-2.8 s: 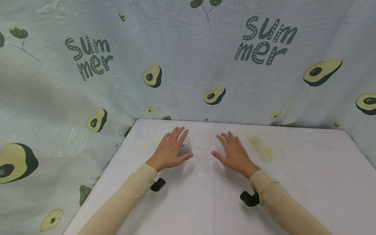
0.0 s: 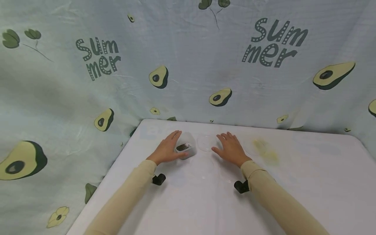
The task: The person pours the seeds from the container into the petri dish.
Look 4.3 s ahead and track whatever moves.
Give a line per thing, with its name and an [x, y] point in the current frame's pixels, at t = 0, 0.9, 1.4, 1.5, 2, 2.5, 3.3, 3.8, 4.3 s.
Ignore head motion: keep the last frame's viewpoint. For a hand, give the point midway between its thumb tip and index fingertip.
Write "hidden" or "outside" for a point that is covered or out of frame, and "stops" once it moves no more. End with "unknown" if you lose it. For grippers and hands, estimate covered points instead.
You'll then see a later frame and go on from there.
translucent plastic seed container: [185, 145] [185, 145] [185, 142] [185, 142] [187, 139] [187, 139] [187, 137] [187, 134] [188, 133]
left hand: [181, 142] [181, 143] [181, 140] [181, 140] [183, 138] [184, 137] [184, 135] [184, 133] [182, 132]

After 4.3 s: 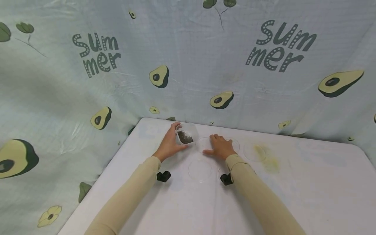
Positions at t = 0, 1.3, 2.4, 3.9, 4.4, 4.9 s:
translucent plastic seed container: [187, 135] [190, 135] [192, 137] [194, 138] stops
left hand: [182, 134] [186, 132] [187, 134] [192, 134] stops

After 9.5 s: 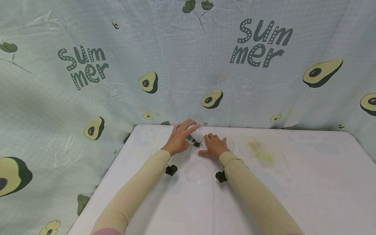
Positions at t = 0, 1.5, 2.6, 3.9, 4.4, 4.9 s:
translucent plastic seed container: [193, 135] [187, 135] [180, 137] [176, 146] stops
left hand: [191, 133] [183, 132] [175, 136] [171, 144] [175, 140] [177, 141]
right hand: [199, 146] [198, 144] [195, 144] [193, 148] [189, 152] [187, 163]

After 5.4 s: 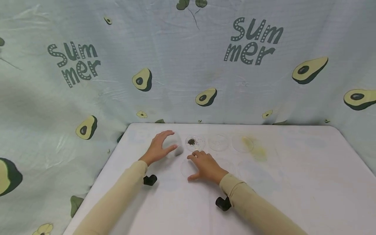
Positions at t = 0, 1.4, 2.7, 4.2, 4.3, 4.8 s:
clear petri dish lid: [193, 169] [192, 168] [194, 158] [198, 151] stops
right hand: [185, 169] [186, 167] [187, 157] [191, 150] stops

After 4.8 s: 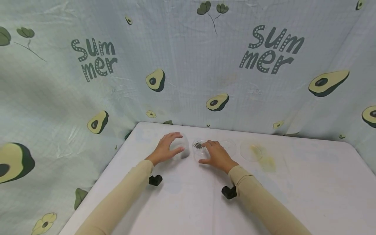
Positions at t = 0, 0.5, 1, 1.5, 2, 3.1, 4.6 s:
right hand: [198, 154] [198, 152] [197, 151] [197, 150] [197, 149] [196, 147] [202, 145]

